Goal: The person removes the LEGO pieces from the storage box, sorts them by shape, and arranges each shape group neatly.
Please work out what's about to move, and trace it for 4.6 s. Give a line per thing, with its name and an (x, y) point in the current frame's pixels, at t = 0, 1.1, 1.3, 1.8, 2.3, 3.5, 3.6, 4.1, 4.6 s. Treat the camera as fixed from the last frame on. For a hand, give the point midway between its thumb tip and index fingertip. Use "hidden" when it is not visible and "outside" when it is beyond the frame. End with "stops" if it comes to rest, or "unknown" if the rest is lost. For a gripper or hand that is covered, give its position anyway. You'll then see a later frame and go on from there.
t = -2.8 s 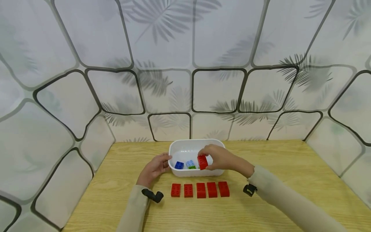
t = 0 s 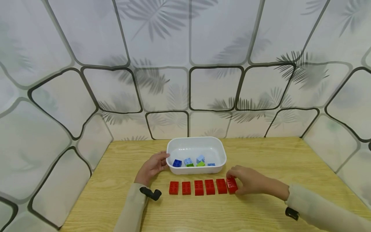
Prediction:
right hand: (231, 185) (232, 186) (232, 187) (232, 187) (232, 187) (230, 185) (230, 182) (216, 160) (195, 152)

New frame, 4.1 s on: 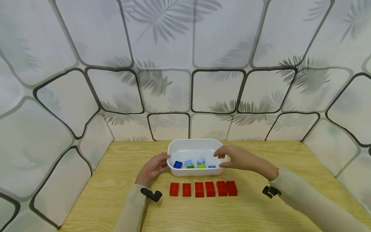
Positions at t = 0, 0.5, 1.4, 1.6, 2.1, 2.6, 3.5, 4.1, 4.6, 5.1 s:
light blue square LEGO brick: (188, 163) (188, 163) (188, 163) (188, 162) (190, 160) (191, 159) (192, 155) (190, 163) (184, 181) (178, 192)
right hand: (217, 162) (196, 154) (187, 161) (187, 163) (189, 161) (188, 161) (189, 157) (187, 165) (181, 183) (174, 194)

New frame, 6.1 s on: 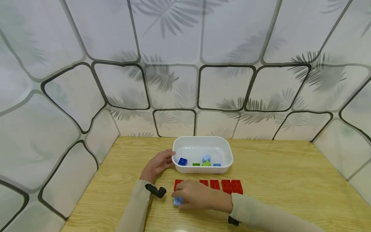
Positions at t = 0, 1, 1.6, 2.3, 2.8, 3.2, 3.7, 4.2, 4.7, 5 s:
right hand: (175, 203) (174, 204) (173, 200) (180, 168) (182, 158) (183, 157) (182, 160) (181, 160) (182, 158) (183, 157)

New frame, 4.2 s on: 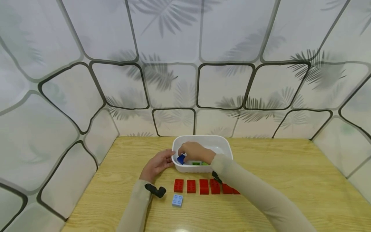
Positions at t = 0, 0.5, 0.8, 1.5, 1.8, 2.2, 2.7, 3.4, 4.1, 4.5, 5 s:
dark blue square LEGO brick: (181, 159) (182, 157) (183, 157) (183, 157) (184, 157) (187, 155) (188, 159) (192, 180) (193, 194) (193, 200) (192, 202)
right hand: (181, 159) (182, 158) (183, 156) (183, 158) (184, 157) (186, 155) (187, 159) (190, 180) (192, 194) (192, 200) (190, 203)

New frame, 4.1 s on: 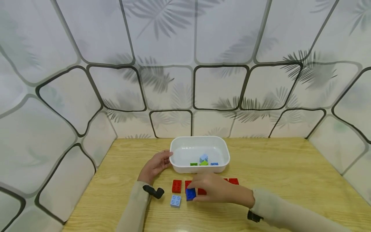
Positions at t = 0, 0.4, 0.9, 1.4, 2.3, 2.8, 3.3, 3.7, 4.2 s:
dark blue square LEGO brick: (191, 194) (191, 200) stops
right hand: (190, 195) (190, 200) (188, 203) (189, 204) (188, 204) (189, 203) (192, 187) (204, 164) (207, 159)

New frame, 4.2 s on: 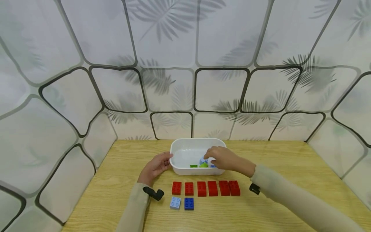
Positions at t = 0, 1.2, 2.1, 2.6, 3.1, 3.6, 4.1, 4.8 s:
light blue square LEGO brick: (203, 161) (202, 159) (203, 158) (205, 155) (204, 157) (204, 172) (203, 187) (203, 199)
right hand: (208, 161) (202, 159) (202, 158) (203, 156) (203, 158) (203, 173) (201, 188) (200, 200)

